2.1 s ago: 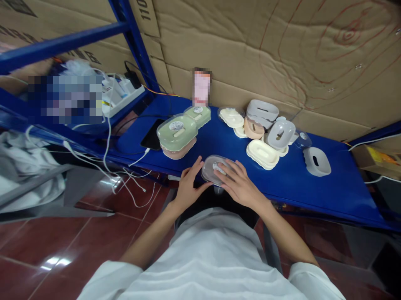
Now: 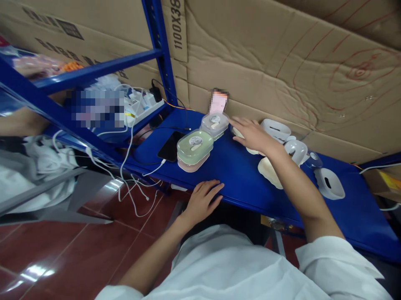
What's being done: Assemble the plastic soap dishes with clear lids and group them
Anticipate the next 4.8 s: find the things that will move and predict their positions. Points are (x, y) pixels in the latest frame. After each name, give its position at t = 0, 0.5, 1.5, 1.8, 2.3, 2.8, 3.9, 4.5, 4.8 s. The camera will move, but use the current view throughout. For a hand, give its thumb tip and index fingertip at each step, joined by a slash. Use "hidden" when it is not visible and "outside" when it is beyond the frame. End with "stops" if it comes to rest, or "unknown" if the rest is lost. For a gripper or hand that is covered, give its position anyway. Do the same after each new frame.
gray slotted soap tray: (296, 152) (296, 152) (289, 161) (239, 172) (232, 176) (231, 175) (230, 177) stops
cream soap dish base: (269, 172) (279, 172) (234, 181) (235, 186) (234, 188) (232, 188) hidden hidden hidden
clear lid with sticker: hidden hidden hidden hidden hidden (236, 134) (228, 172) stops
cream soap dish base: (246, 134) (246, 134) (246, 134) (246, 134) (246, 134) (241, 141) (248, 159) stops
left hand: (220, 196)/(224, 185) (222, 194)/(228, 186) (221, 190)/(225, 182) (220, 188)/(226, 171) (220, 186)/(225, 179) (219, 186)/(224, 180) (222, 186)/(222, 166) (220, 184)/(222, 173) (222, 187)/(221, 177)
right hand: (232, 141)/(226, 118) (281, 183)/(278, 177) (291, 172)/(291, 164) (250, 188)/(243, 183) (243, 172)/(237, 163) (235, 138)/(236, 130) (242, 184)/(239, 169) (240, 190)/(236, 177) (245, 182)/(239, 167)

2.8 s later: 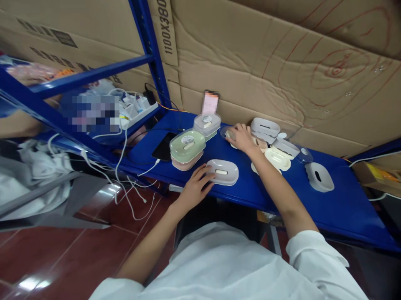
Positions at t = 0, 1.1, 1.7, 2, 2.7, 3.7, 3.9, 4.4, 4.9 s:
gray slotted soap tray: (222, 172) (222, 173) (222, 174) (220, 175) (221, 149) (222, 145) stops
clear lid with sticker: (229, 133) (221, 169) (222, 169) (220, 171) (222, 146) (223, 142) stops
gray slotted soap tray: (265, 127) (265, 127) (265, 127) (265, 127) (265, 127) (265, 127) (265, 127) (271, 123) (237, 170)
cream soap dish base: (233, 140) (238, 155) (238, 155) (238, 155) (243, 164) (242, 171) (234, 177) (236, 177) (239, 182)
clear lid with sticker: hidden (232, 132) (232, 132) (232, 132) (232, 132) (276, 161) (281, 163) (291, 167) (301, 171)
left hand: (212, 183)/(217, 176) (215, 183)/(214, 163) (213, 181)/(214, 170) (214, 183)/(213, 174) (226, 166)/(225, 150) (234, 178)/(238, 175) (229, 185)/(229, 183) (227, 186)/(233, 178) (227, 185)/(232, 167)
right hand: (227, 137)/(229, 129) (234, 180)/(230, 166) (232, 186)/(227, 173) (237, 177)/(230, 164) (244, 168)/(240, 164) (281, 173)/(277, 168) (287, 173)/(287, 165) (273, 134)/(272, 130) (247, 185)/(242, 176)

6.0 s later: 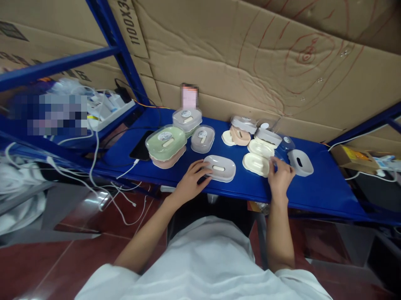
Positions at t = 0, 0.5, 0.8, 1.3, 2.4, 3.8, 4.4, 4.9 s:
gray slotted soap tray: (220, 167) (218, 169) (219, 168) (221, 164) (217, 156) (202, 132) stops
clear lid with sticker: (279, 158) (226, 172) (221, 164) (221, 161) (218, 153) (203, 128) stops
pink slotted soap tray: (240, 135) (240, 135) (240, 135) (240, 135) (240, 135) (240, 136) (231, 162) (220, 168)
cream soap dish base: (228, 137) (228, 137) (228, 137) (228, 137) (228, 137) (227, 138) (232, 148) (232, 148)
left hand: (210, 177)/(214, 174) (212, 182)/(219, 167) (211, 178)/(213, 161) (209, 168)/(214, 155) (214, 170)/(209, 154) (213, 158)/(205, 143) (224, 173)/(230, 159) (216, 182)/(221, 175)
right hand: (273, 163)/(271, 158) (245, 169)/(242, 155) (228, 178)/(230, 160) (225, 175)/(225, 160) (227, 173)/(232, 154) (225, 149)/(226, 134) (243, 171)/(237, 165) (250, 180)/(247, 170)

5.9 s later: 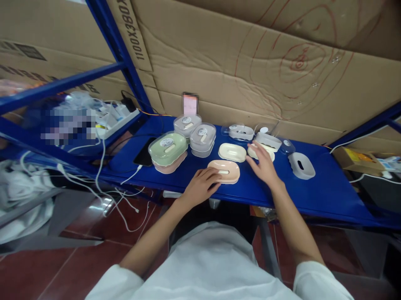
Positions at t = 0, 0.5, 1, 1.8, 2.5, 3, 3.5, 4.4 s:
pink slotted soap tray: (224, 172) (220, 170) (223, 173) (222, 173) (221, 172) (194, 174) (199, 159) (203, 151)
clear lid with sticker: (236, 130) (235, 130) (224, 168) (222, 170) (222, 169) (195, 171) (200, 155) (204, 147)
cream soap dish base: (232, 152) (232, 152) (232, 152) (232, 152) (232, 152) (232, 152) (232, 152) (225, 172)
left hand: (220, 183)/(224, 179) (216, 184)/(219, 175) (218, 182)/(214, 159) (216, 182)/(215, 164) (215, 182)/(215, 164) (195, 187)/(185, 179) (201, 176)/(194, 163) (216, 181)/(221, 176)
right hand: (246, 160)/(246, 145) (238, 132)/(239, 126) (234, 177)/(234, 166) (231, 184)/(229, 169) (232, 184)/(229, 168) (230, 181)/(228, 164) (231, 178)/(233, 162) (269, 147)/(271, 139)

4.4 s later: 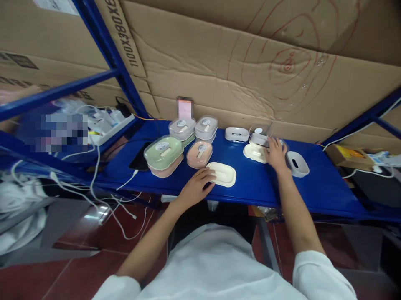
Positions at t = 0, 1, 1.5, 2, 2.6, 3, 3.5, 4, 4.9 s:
cream soap dish base: (221, 174) (221, 183) (223, 184) (223, 183) (224, 184) (223, 184) hidden hidden hidden
gray slotted soap tray: (263, 140) (218, 173) (220, 173) (220, 172) (220, 173) (221, 174) (218, 174) (218, 174) (195, 149)
clear lid with sticker: (259, 131) (259, 131) (259, 131) (240, 146) (228, 159) (214, 166) (214, 170) (215, 169) (193, 145)
left hand: (213, 184)/(218, 179) (212, 184)/(214, 180) (213, 184)/(215, 180) (213, 184)/(215, 178) (214, 185)/(217, 173) (214, 184)/(218, 170) (213, 184)/(215, 169) (213, 184)/(214, 169) (202, 175)/(200, 161)
right hand: (263, 148)/(265, 140) (228, 187)/(220, 181) (266, 146)/(264, 146) (264, 143)/(256, 140) (249, 154)/(244, 151) (229, 175)/(226, 161) (226, 188)/(218, 173) (225, 188)/(217, 173) (209, 153)/(206, 141)

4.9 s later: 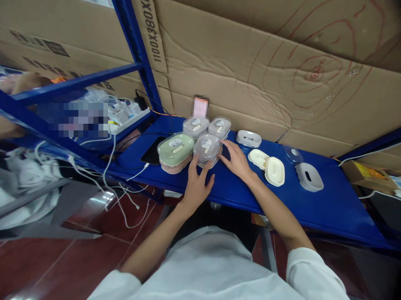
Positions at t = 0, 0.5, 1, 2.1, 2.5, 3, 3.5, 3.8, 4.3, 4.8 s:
gray slotted soap tray: (249, 138) (249, 138) (234, 158) (238, 172) (238, 177) (236, 177) (234, 179) stops
cream soap dish base: (274, 171) (274, 171) (274, 171) (241, 184) (239, 187) (236, 186) (234, 189) (235, 189) hidden hidden
clear lid with sticker: (293, 154) (293, 154) (293, 154) (293, 154) (293, 154) (291, 153) (277, 153) (276, 154) (233, 175) (233, 173)
left hand: (212, 176)/(212, 161) (213, 178)/(215, 166) (221, 185)/(228, 173) (233, 184)/(238, 177) (232, 191)/(238, 184) (229, 192)/(234, 184) (226, 190)/(230, 185) (228, 191)/(230, 181) (228, 190)/(228, 166) (227, 188)/(229, 167)
right hand: (221, 154)/(219, 142) (236, 150)/(234, 144) (238, 166)/(234, 160) (245, 191)/(252, 172) (246, 192)/(245, 183) (276, 160)/(283, 152) (274, 160)/(281, 156) (275, 160)/(280, 152) (243, 190)/(237, 177) (240, 190)/(236, 175)

